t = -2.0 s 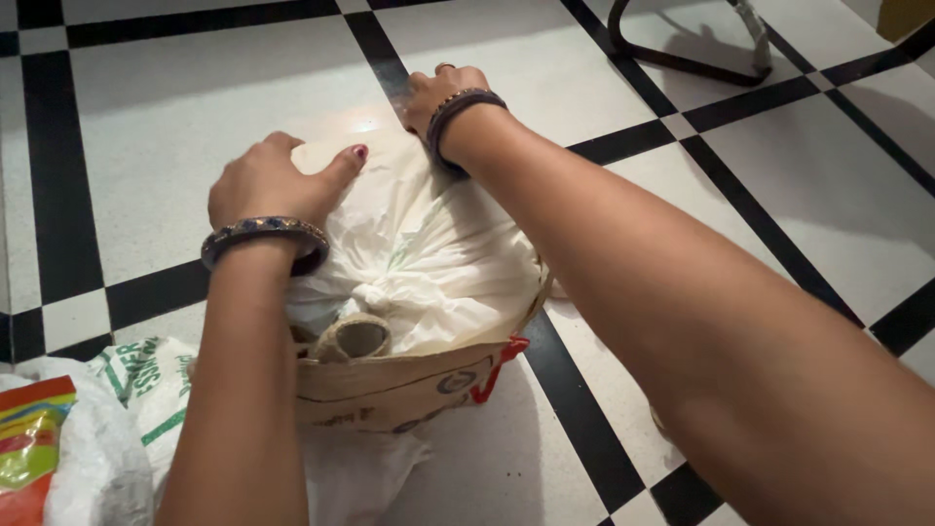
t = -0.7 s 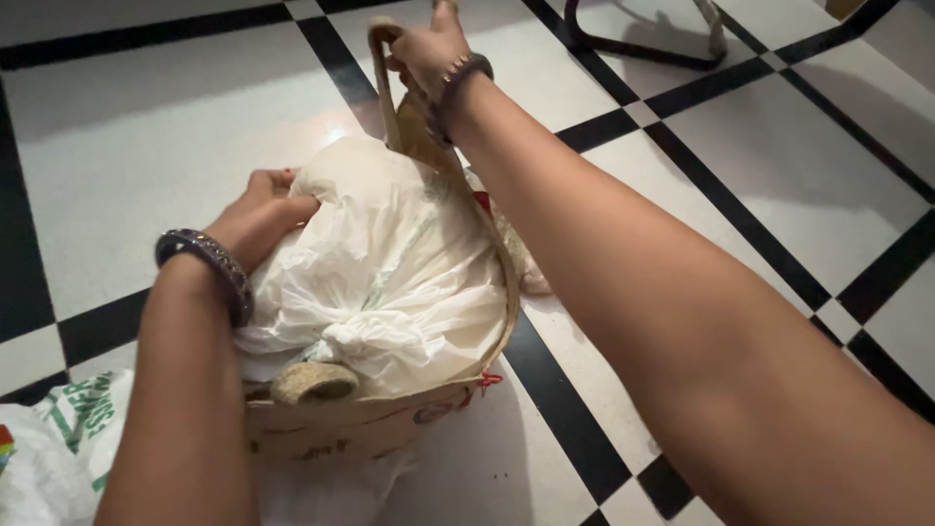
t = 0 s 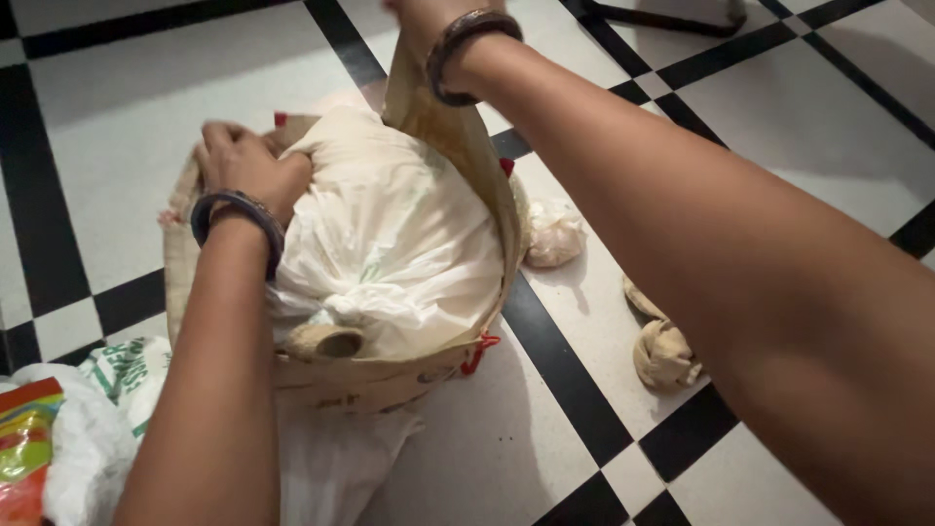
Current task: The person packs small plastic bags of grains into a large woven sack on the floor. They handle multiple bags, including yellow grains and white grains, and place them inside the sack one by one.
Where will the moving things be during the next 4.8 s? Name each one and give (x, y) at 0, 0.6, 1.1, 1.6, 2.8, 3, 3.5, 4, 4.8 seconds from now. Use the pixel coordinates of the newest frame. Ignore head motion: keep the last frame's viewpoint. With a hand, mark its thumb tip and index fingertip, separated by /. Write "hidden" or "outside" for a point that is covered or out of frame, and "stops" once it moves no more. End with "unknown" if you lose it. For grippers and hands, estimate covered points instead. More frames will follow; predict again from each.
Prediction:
printed woven sack with red trim: (351, 358) (301, 282) (301, 268) (301, 268) (383, 264) (376, 271) (347, 279) (463, 308) (463, 308)
large knotted white plastic bag: (383, 241) (353, 306) (350, 305) (314, 288) (236, 248) (238, 256) (68, 295) (68, 295) hidden
left hand: (295, 162)/(251, 151) (256, 189)/(177, 152) (355, 167)/(324, 163) (352, 178)/(302, 164) (319, 240)/(282, 185) (320, 236)/(274, 178) (317, 175)/(285, 98) (509, 182)/(495, 125) (512, 175)/(448, 158)
right hand: (401, 26)/(417, 24) (288, 248)/(297, 135) (351, 255)/(349, 160) (451, 490)/(394, 387) (316, 395)/(313, 363) (348, 272)/(340, 195) (420, 220)/(415, 166) (533, 201)/(541, 162) (527, 233)/(541, 185)

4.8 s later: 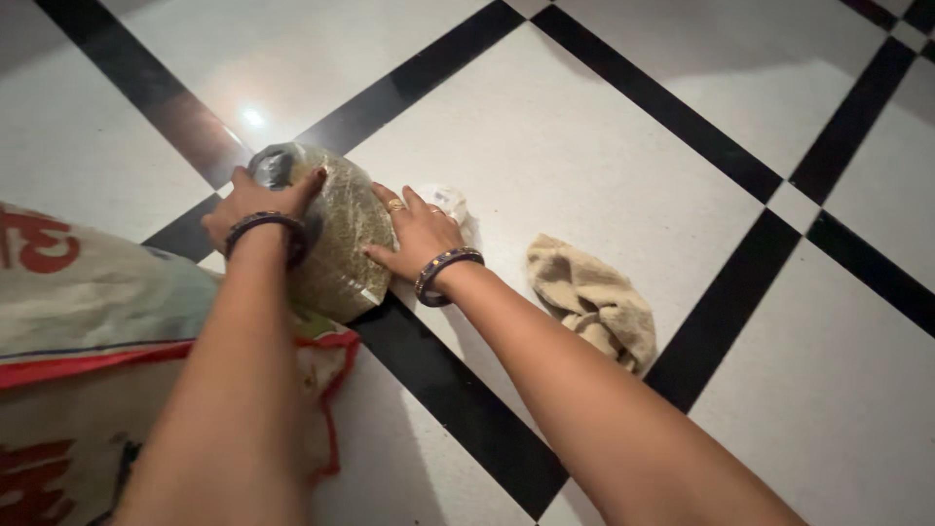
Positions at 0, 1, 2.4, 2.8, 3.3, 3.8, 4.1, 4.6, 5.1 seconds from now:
small white plastic bag of grains: (446, 212) (529, 347) (556, 353) (536, 336) (538, 345) (559, 267) (480, 263) (399, 287) (323, 213)
clear plastic bag of yellow grains: (329, 231) (428, 345) (440, 371) stops
beige cloth rag: (596, 300) (615, 282) (456, 246) (454, 271) (454, 273) (449, 266) (384, 208) (304, 187) (322, 273)
left hand: (327, 178)/(241, 168) (413, 325)/(387, 273) (494, 299)/(435, 212) (470, 337)/(439, 266) (477, 343)/(432, 272) (466, 333)/(427, 267) (422, 260)/(403, 197) (285, 163)/(329, 146) (263, 226)/(356, 201)
right hand: (366, 251)/(375, 181) (543, 377)/(510, 286) (518, 321)/(545, 226) (552, 358)/(533, 322) (540, 342)/(544, 328) (591, 222)/(587, 215) (498, 187)/(507, 184) (415, 171)/(407, 155) (414, 104)/(407, 118)

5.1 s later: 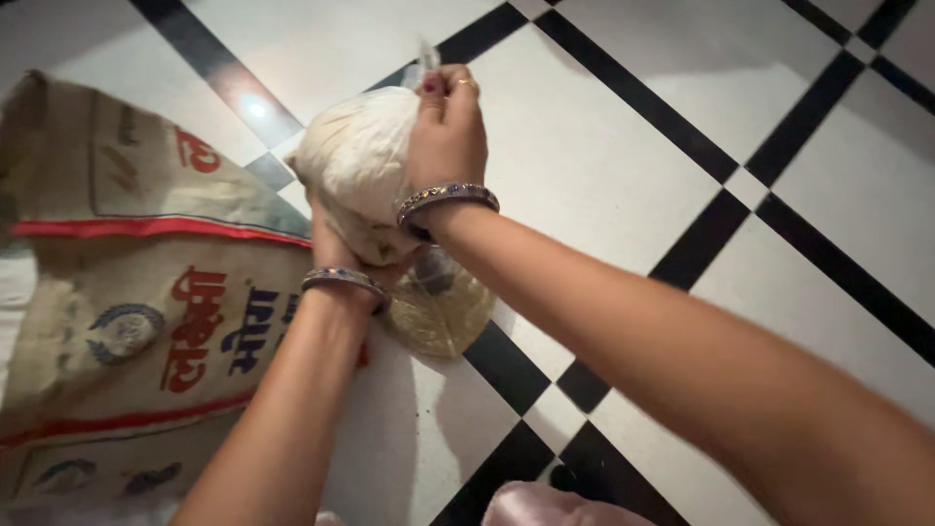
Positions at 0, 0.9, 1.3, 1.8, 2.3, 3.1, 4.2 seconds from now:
small white plastic bag of grains: (365, 153) (360, 200) (372, 187) (387, 170) (407, 151) (395, 176) outside
beige cloth rag: (348, 226) (300, 199) (342, 178) (352, 225) (377, 184) (394, 271) (379, 279)
left hand: (310, 171)/(382, 160) (279, 171)/(327, 163) (420, 231)/(352, 175) (307, 173)/(375, 144) (379, 171)/(396, 155) (408, 249)/(398, 218) outside
right hand: (436, 75)/(429, 88) (349, 130)/(376, 161) (418, 111)/(428, 124) (432, 80)/(419, 97) (428, 88)/(446, 113) (406, 102)/(422, 117) outside

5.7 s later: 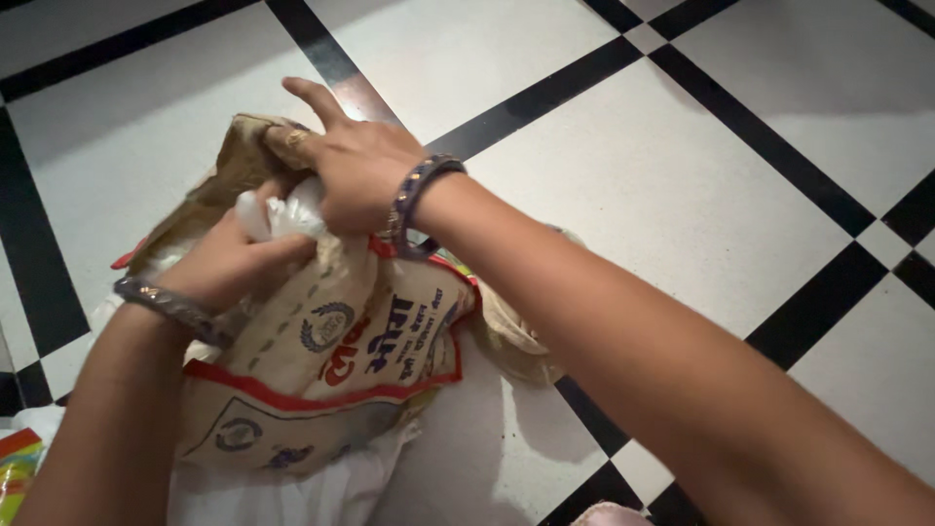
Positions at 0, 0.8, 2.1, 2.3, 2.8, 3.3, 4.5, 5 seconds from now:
printed woven sack with red trim: (329, 321) (478, 290) stops
small white plastic bag of grains: (289, 216) (269, 225) hidden hidden hidden hidden hidden hidden
clear plastic bag of yellow grains: (519, 333) (519, 333) (556, 274) (554, 278) (562, 285) (577, 268) (588, 270) (589, 274)
beige cloth rag: hidden (545, 260) (475, 330) (496, 380) (496, 380) (496, 380) (471, 333) (534, 340)
left hand: (307, 250)/(279, 190) (542, 306)/(543, 235) (499, 373)/(498, 338) (512, 325)/(499, 302) (553, 267)/(483, 236) (529, 253)/(504, 238) (489, 333)/(485, 319) (519, 343)/(501, 287)
right hand: (342, 203)/(272, 122) (545, 330)/(533, 271) (526, 312)/(531, 263) (536, 272)/(571, 232) (561, 261)/(567, 286) (556, 250)/(554, 251) (546, 286)/(536, 250) (547, 288)/(548, 286)

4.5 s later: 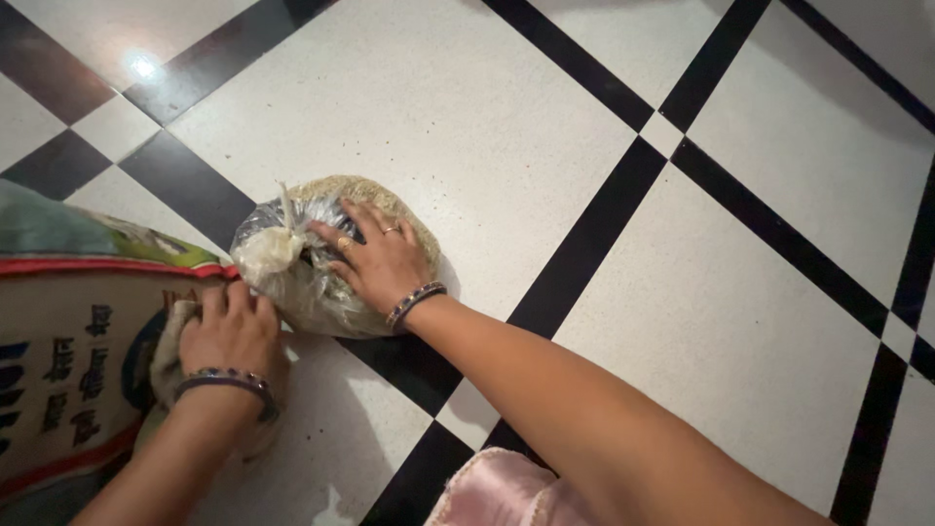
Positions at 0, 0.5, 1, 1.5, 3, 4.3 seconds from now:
clear plastic bag of yellow grains: (339, 256) (341, 261) (352, 252) (334, 239) (351, 256) (378, 235)
beige cloth rag: (197, 358) (250, 378) (279, 256) (262, 355) (280, 350) (305, 183)
left hand: (265, 333)/(259, 313) (281, 354)/(249, 281) (293, 237)/(276, 179) (285, 322)/(275, 281) (332, 237)/(311, 213) (336, 226)/(296, 142)
right hand: (327, 265)/(305, 220) (326, 268)/(328, 265) (327, 261)/(326, 255) (371, 187)/(367, 178) (333, 262)/(321, 225) (371, 166)/(366, 175)

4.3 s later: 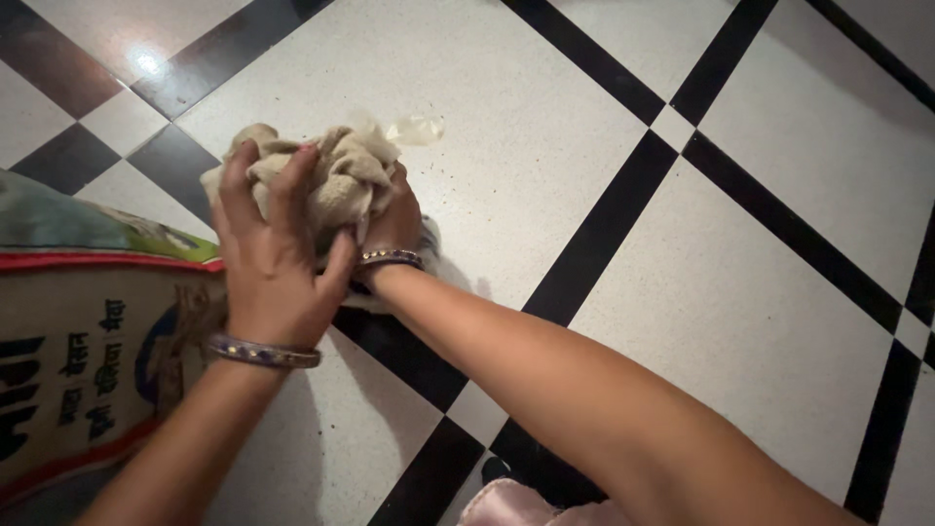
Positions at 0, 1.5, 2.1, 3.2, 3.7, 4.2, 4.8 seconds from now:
clear plastic bag of yellow grains: (383, 234) (363, 142) (297, 195) (390, 232) (296, 268) (237, 188) (229, 190)
beige cloth rag: (307, 183) (256, 151) (298, 284) (311, 275) (317, 305) (317, 305) (355, 227)
left hand: (339, 225)/(297, 142) (349, 201)/(216, 140) (224, 236)/(290, 211) (317, 273)/(293, 249) (246, 195)/(243, 202) (151, 165)/(136, 168) (121, 146)/(110, 163)
right hand: (373, 165)/(369, 174) (448, 95)/(419, 122) (377, 57)/(365, 138) (352, 77)/(391, 144) (199, 176)/(219, 153) (287, 260)/(358, 151) (381, 196)/(398, 225)

